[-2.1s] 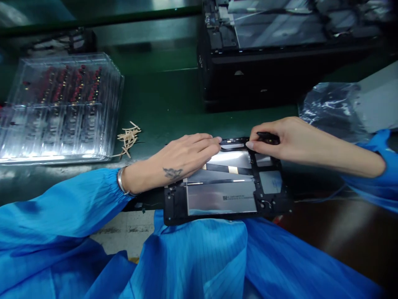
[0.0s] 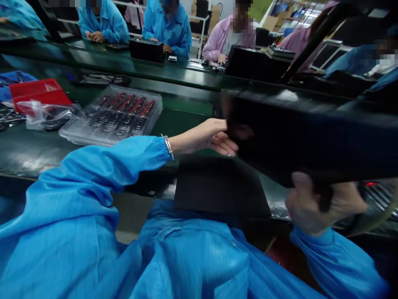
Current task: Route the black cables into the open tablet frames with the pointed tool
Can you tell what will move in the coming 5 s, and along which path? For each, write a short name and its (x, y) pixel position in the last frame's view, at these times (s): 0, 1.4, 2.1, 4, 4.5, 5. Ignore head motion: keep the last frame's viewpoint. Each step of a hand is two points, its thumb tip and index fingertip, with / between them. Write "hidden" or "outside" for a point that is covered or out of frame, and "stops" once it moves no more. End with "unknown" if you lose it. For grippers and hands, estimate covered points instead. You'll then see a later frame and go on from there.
open black tablet frame: (311, 140) (238, 154) (220, 185) hidden hidden hidden
open black tablet frame: (259, 109) (259, 109) (259, 109) hidden hidden (227, 175)
black pointed tweezers: (325, 199) (293, 169) (233, 206) hidden (354, 204) (340, 193)
right hand: (288, 168)/(292, 157) (259, 178)/(263, 159) (227, 216)/(213, 202) unknown

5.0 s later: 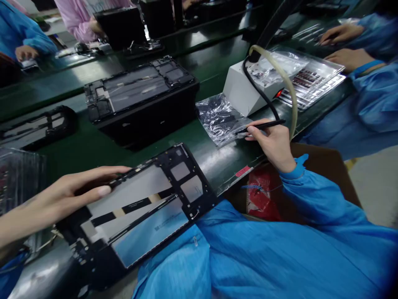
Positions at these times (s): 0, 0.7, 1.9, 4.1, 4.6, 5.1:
open black tablet frame: (140, 212) (168, 222) (150, 215) (143, 230) stops
black pointed tweezers: (261, 126) (324, 154) (157, 146) hidden hidden (93, 187)
left hand: (108, 182)/(125, 169) (265, 157)/(271, 160) (130, 187)/(137, 179) outside/(19, 189) outside outside/(3, 185)
right hand: (246, 127)/(246, 127) (303, 149)/(297, 147) (140, 162)/(146, 161) unknown

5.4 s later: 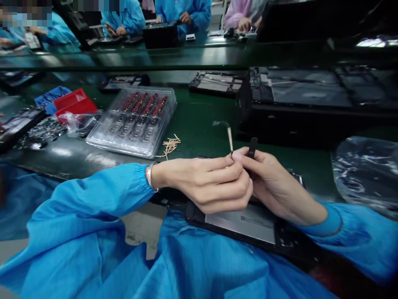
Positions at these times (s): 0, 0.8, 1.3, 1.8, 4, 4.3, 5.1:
black pointed tweezers: (252, 151) (251, 165) (259, 151) (274, 138) (303, 159) (303, 156) (290, 173)
thin black flex cable: (229, 137) (228, 159) (232, 144) (241, 127) hidden (258, 148) (249, 168)
beige backing strip: (230, 139) (225, 147) hidden hidden hidden hidden hidden
left hand: (236, 195)/(244, 199) (218, 149)/(212, 154) (167, 137)/(174, 136) (247, 147)/(234, 156) (198, 195)/(194, 186) (251, 158)/(234, 163) (225, 169)/(235, 159)
right hand: (230, 155)/(232, 163) (233, 162)/(227, 163) (233, 154)/(232, 152) (244, 140)/(241, 135) (260, 156)/(260, 163) (265, 145)/(262, 154) (263, 172)/(266, 178)

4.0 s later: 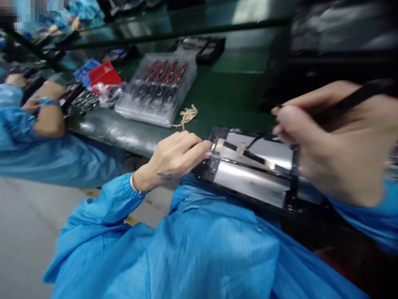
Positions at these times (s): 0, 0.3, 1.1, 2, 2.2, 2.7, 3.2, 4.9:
open black tablet frame: (258, 170) (258, 170) (258, 170) (263, 170) (264, 171) (264, 172) (262, 172) (267, 161)
black pointed tweezers: (348, 101) (349, 98) (324, 134) (323, 147) (323, 146) (325, 146) (321, 147) (288, 178)
thin black flex cable: hidden (289, 97) (272, 130) (280, 143) (281, 144) (281, 145) (283, 145) (294, 132)
left hand: (212, 152)/(210, 146) (277, 111)/(256, 121) (244, 131)/(257, 123) (255, 146)/(263, 142) (255, 145)/(262, 143) (250, 144)/(259, 145) (248, 142)/(269, 141) (289, 125)/(282, 130)
right hand: (289, 106)/(287, 116) (299, 89)/(292, 104) (288, 134)/(290, 142) (299, 147)/(295, 151) (298, 146)/(294, 151) (299, 144)/(297, 151) (300, 145)/(305, 155) (263, 185)/(259, 160)

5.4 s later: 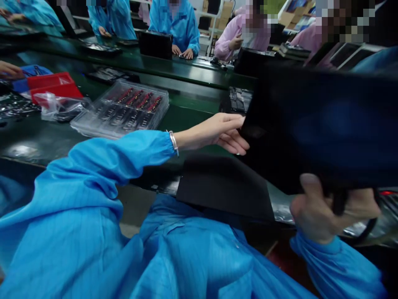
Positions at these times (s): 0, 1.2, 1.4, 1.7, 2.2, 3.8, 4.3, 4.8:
open black tablet frame: (323, 129) (248, 157) (238, 160) (231, 181) (223, 185) (321, 114) stops
open black tablet frame: (239, 100) (239, 100) (239, 100) (239, 100) (239, 100) (239, 100) (278, 100) (201, 168)
black pointed tweezers: (339, 202) (313, 184) (309, 181) (265, 200) (243, 201) hidden (334, 136) outside
left hand: (257, 125)/(245, 134) (248, 135)/(236, 135) (239, 139)/(235, 132) (207, 148)/(211, 138) (191, 162)/(190, 155) (210, 77)/(204, 78) (237, 85)/(237, 80) (197, 153)/(203, 125)

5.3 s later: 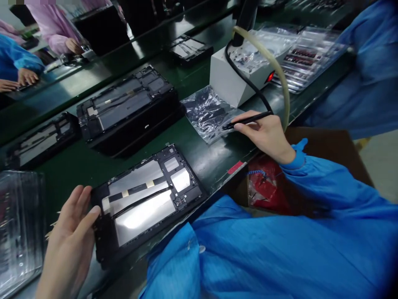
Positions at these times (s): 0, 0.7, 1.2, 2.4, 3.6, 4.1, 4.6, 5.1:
open black tablet frame: (146, 199) (146, 199) (171, 222) (142, 208) (135, 226) stops
black pointed tweezers: (248, 120) (239, 120) (387, 163) (129, 150) (132, 161) stops
left hand: (109, 206)/(84, 184) (105, 211)/(86, 186) (284, 148)/(304, 139) (120, 184)/(128, 171) (118, 205)/(131, 189) stops
right hand: (233, 125)/(230, 122) (227, 125)/(224, 123) (332, 151)/(337, 147) (111, 169)/(121, 162) (128, 172)/(132, 172) stops

